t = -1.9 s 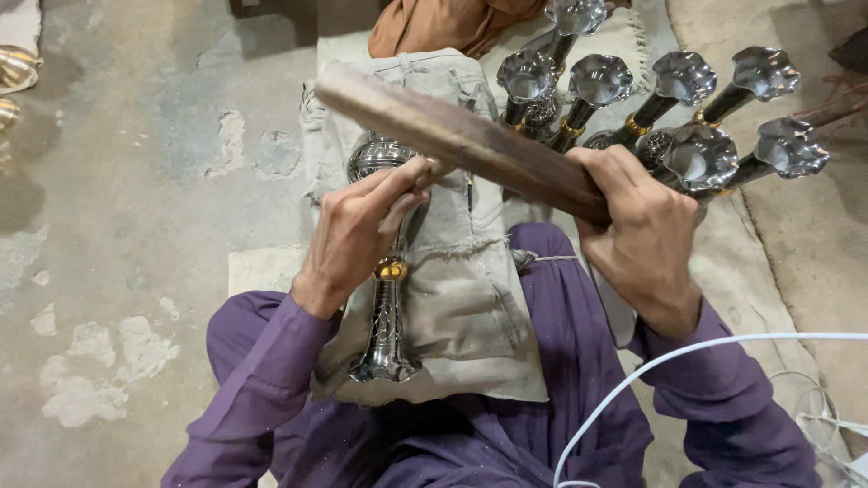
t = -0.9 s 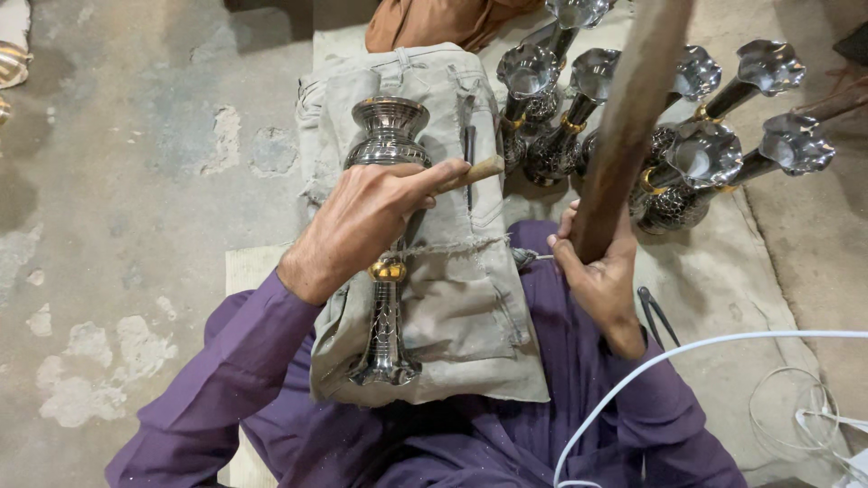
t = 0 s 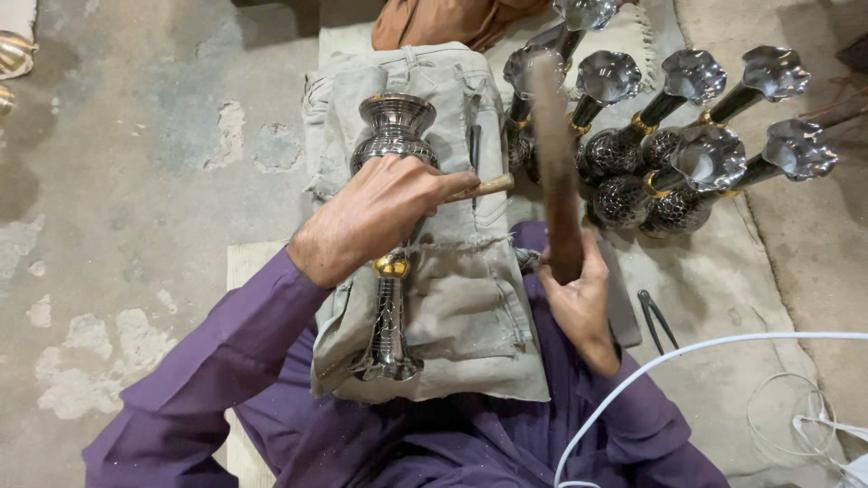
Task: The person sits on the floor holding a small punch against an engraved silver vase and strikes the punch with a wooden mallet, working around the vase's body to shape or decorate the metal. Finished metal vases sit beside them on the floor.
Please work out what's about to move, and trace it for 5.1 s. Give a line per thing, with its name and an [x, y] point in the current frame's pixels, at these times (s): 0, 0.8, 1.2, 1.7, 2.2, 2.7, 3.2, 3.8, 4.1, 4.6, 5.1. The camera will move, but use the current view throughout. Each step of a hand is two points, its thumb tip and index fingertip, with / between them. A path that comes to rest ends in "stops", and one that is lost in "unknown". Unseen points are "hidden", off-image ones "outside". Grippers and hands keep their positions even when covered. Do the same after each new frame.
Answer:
long wooden mallet stick: [555, 165] [590, 160] [665, 190] [665, 124] [603, 68] [484, 107] [452, 156] [494, 81] [486, 101] [545, 102] [568, 111]
small wooden-handled punch: [471, 191] [488, 186] [487, 196] [475, 168] [433, 160] [401, 173] [413, 172] [428, 170] [435, 167] [460, 162] [466, 170]
left hand: [424, 194]/[480, 170] [452, 186]/[488, 171] [445, 180]/[493, 179] [436, 177]/[474, 151] [423, 189]/[421, 143] [413, 185]/[396, 153] [417, 189]/[393, 164] [423, 188]/[421, 153] [429, 188]/[428, 146] [428, 188]/[464, 141] [421, 192]/[468, 149]
right hand: [537, 265]/[549, 241] [542, 257]/[563, 238] [549, 256]/[573, 238] [564, 233]/[586, 202] [579, 176]/[604, 124] [608, 185]/[608, 126] [585, 180]/[580, 137] [601, 171]/[610, 127] [593, 167]/[600, 137] [596, 202]/[602, 161] [579, 212]/[590, 184]

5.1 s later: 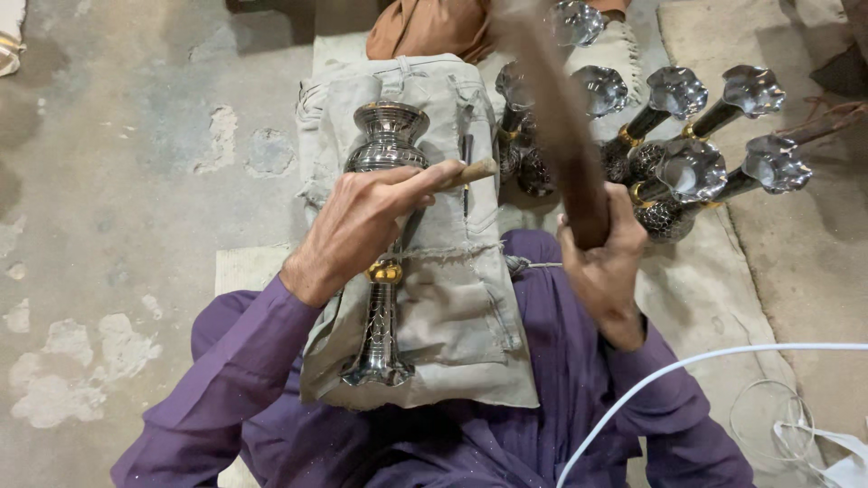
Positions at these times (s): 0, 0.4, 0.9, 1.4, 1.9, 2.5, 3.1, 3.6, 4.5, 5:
long wooden mallet stick: [557, 122] [519, 149] [526, 155] [606, 128] [580, 147] [670, 132] [694, 71] [475, 78] [430, 133] [443, 158]
small wooden-handled punch: [458, 178] [463, 178] [469, 182] [452, 143] [478, 180] [474, 170] [445, 152] [420, 154] hidden hidden
left hand: [413, 198]/[461, 157] [421, 193]/[464, 160] [430, 189]/[471, 172] [435, 183]/[455, 129] [439, 188]/[487, 163] [437, 179]/[477, 151] [426, 185]/[440, 131] [412, 183]/[406, 137] [408, 188]/[378, 167] [408, 187]/[397, 169]
right hand: [568, 220]/[579, 193] [556, 239]/[560, 205] [540, 259]/[542, 219] [554, 250]/[599, 202] [530, 249]/[551, 229] [557, 233]/[579, 220] [591, 181]/[642, 130] [580, 149]/[575, 82] [590, 149]/[571, 92] [561, 132]/[534, 100]

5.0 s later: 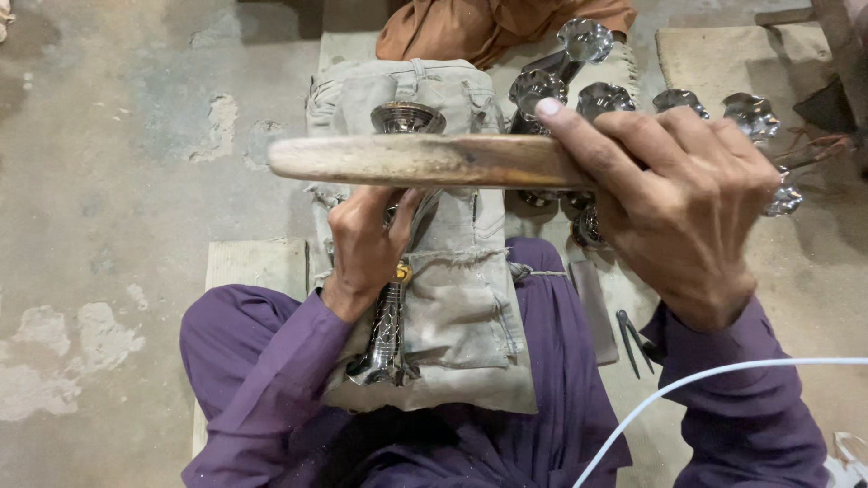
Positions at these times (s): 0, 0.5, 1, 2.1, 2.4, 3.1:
long wooden mallet stick: [461, 161] [482, 132] [507, 130] [540, 116] [568, 133] [585, 156]
small wooden-handled punch: hidden [425, 166] [437, 158] [454, 168] [449, 152] [488, 174]
left hand: [416, 188]/[407, 170] [420, 184]/[416, 139] [433, 184]/[431, 140] [438, 192]/[453, 147] [432, 173]/[449, 125] [446, 171]/[492, 154]
right hand: [579, 144]/[557, 110] [591, 143]/[585, 102] [618, 158]/[603, 123] [600, 178]/[615, 140] [600, 220]/[617, 166] [559, 242]/[588, 207]

